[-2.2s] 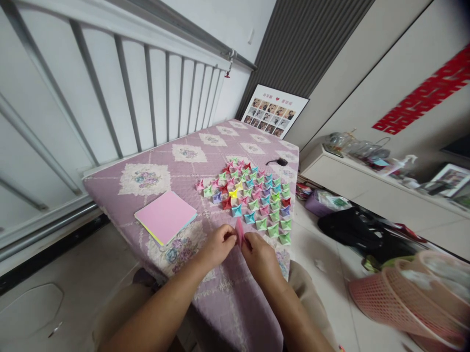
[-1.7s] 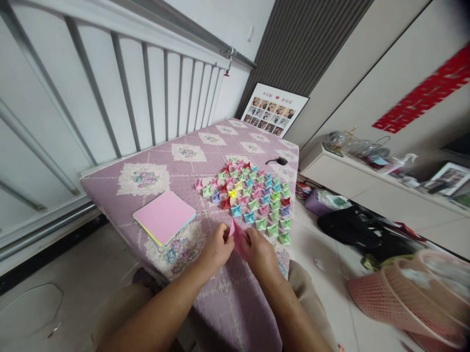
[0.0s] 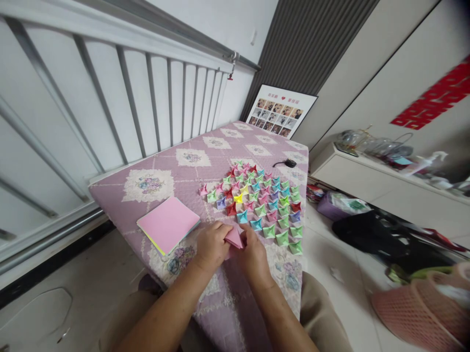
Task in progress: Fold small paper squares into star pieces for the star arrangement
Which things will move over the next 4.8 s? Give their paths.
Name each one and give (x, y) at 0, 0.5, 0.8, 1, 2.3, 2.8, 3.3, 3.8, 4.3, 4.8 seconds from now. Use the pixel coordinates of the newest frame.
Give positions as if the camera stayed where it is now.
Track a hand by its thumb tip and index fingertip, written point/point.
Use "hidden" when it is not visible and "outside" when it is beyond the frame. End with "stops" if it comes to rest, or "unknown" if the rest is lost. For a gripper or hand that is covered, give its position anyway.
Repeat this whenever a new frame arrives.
folded pink origami paper: (234, 238) (232, 241) (234, 239) (234, 241) (233, 243) (233, 244) (237, 252) (238, 253) (232, 262) (234, 248)
left hand: (225, 236)/(233, 228) (226, 236)/(233, 228) (232, 236)/(235, 227) (238, 238)/(240, 237) (225, 231)/(236, 235) (231, 238)/(235, 233) (237, 245)/(242, 241) (236, 237)/(238, 234) (233, 239)/(232, 246) (233, 249)/(233, 231)
right hand: (240, 242)/(238, 225) (240, 244)/(234, 227) (242, 244)/(236, 226) (243, 244)/(237, 226) (243, 244)/(232, 224) (252, 251)/(240, 229) (242, 231)/(243, 240) (244, 231)/(244, 238) (235, 239)/(240, 248) (242, 235)/(246, 244)

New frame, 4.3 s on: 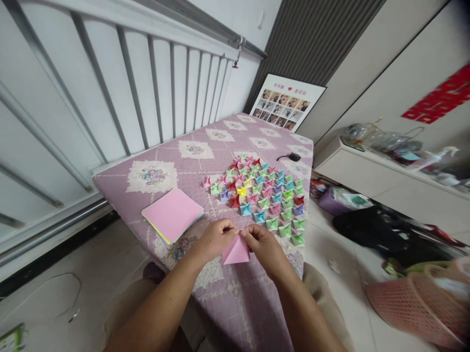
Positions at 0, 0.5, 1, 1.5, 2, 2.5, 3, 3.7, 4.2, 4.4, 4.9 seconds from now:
folded pink origami paper: (237, 251) (239, 238) (233, 233) (247, 221) (245, 223) (242, 222) (240, 219) (240, 219) (242, 227) (246, 233) (249, 237)
left hand: (238, 230)/(237, 237) (238, 239)/(238, 223) (234, 225)/(229, 213) (244, 232)/(240, 234) (236, 226)/(233, 232) (228, 217)/(226, 224) (235, 222)/(232, 226) (245, 232)/(242, 233) (242, 238)/(242, 237) (242, 245)/(243, 243) (242, 243)/(246, 239)
right hand: (241, 229)/(245, 239) (248, 226)/(251, 235) (235, 246)/(241, 253) (242, 232)/(244, 243) (238, 234)/(240, 244) (236, 235)/(238, 247) (238, 235)/(240, 246) (247, 226)/(250, 238) (255, 225)/(253, 225) (251, 231)/(250, 232) (255, 226)/(256, 235)

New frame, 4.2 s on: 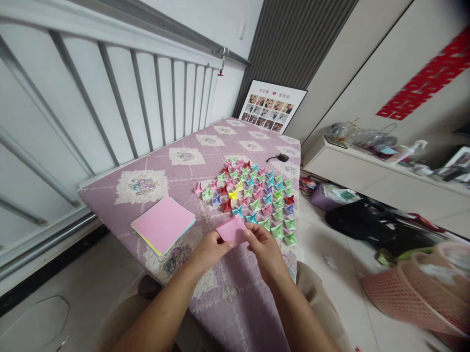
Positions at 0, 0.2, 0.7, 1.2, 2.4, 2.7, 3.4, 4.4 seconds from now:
folded pink origami paper: (233, 232) (237, 238) (239, 241) (234, 238) (231, 223) (232, 222) (236, 228) (236, 227)
left hand: (234, 243)/(234, 241) (234, 250)/(235, 248) (233, 248)/(237, 243) (225, 229)/(222, 234) (234, 235)/(231, 238) (224, 229)/(220, 237) (232, 238)/(234, 238) (232, 240)/(232, 241)
right hand: (244, 229)/(243, 229) (240, 235)/(240, 236) (245, 230)/(246, 239) (245, 231)/(243, 235) (235, 235)/(237, 247) (236, 236)/(238, 248) (232, 238)/(232, 239) (234, 238)/(238, 247)

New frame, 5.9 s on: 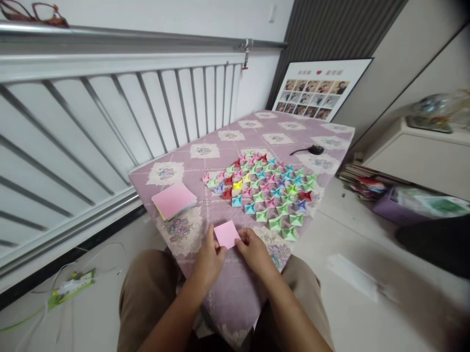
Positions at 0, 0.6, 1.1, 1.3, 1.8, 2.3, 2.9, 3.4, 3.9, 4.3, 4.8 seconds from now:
left hand: (222, 248)/(211, 225) (223, 245)/(218, 229) (223, 246)/(220, 229) (223, 246)/(220, 229) (222, 245)/(221, 231) (218, 237)/(220, 238) (217, 240)/(216, 241) (217, 241)/(217, 241) (218, 245)/(218, 241) (216, 251)/(224, 242) (217, 253)/(224, 245)
right hand: (237, 240)/(237, 235) (239, 237)/(238, 233) (229, 237)/(228, 223) (230, 235)/(228, 224) (231, 234)/(234, 236) (232, 236)/(232, 237) (234, 240)/(234, 242) (235, 241)/(232, 241) (235, 241)/(232, 241) (237, 241)/(232, 240) (235, 249)/(226, 241)

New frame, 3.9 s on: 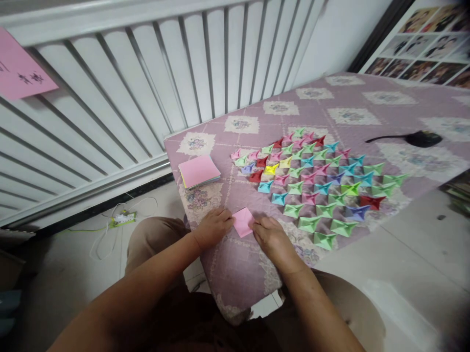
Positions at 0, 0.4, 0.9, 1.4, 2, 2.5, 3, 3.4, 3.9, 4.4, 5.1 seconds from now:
left hand: (232, 225)/(233, 222) (228, 231)/(239, 225) (230, 233)/(239, 228) (228, 231)/(234, 221) (231, 234)/(239, 226) (229, 241)/(244, 235) (230, 241)/(245, 235) (230, 241)/(245, 236) (228, 240)/(244, 235) (226, 237)/(241, 226) (227, 240)/(244, 234)
right hand: (252, 228)/(248, 227) (255, 228)/(249, 226) (249, 235)/(241, 225) (248, 243)/(242, 227) (249, 244)/(246, 230) (256, 223)/(258, 222) (249, 219)/(253, 215) (252, 219)/(252, 222) (252, 223)/(253, 226) (252, 228)/(250, 227) (258, 231)/(252, 226)

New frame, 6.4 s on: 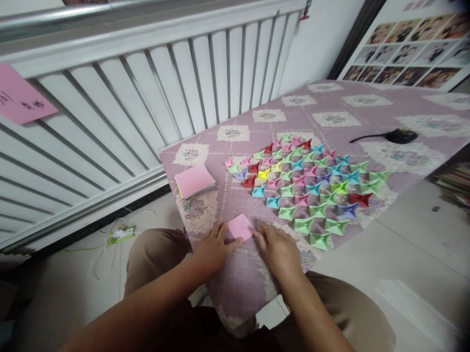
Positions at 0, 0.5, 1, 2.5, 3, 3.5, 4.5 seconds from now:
folded pink origami paper: (241, 228) (240, 228) (242, 228) (245, 231) (253, 229) (243, 235) (244, 234)
left hand: (226, 248)/(242, 239) (222, 244)/(234, 233) (233, 228)/(232, 219) (236, 229)/(236, 230) (240, 224)/(241, 226) (237, 239)/(234, 240) (236, 235)/(232, 240)
right hand: (256, 232)/(258, 223) (246, 229)/(253, 220) (245, 231)/(251, 221) (245, 232)/(244, 230) (250, 227)/(249, 230) (250, 240)/(247, 241) (253, 235)/(258, 241)

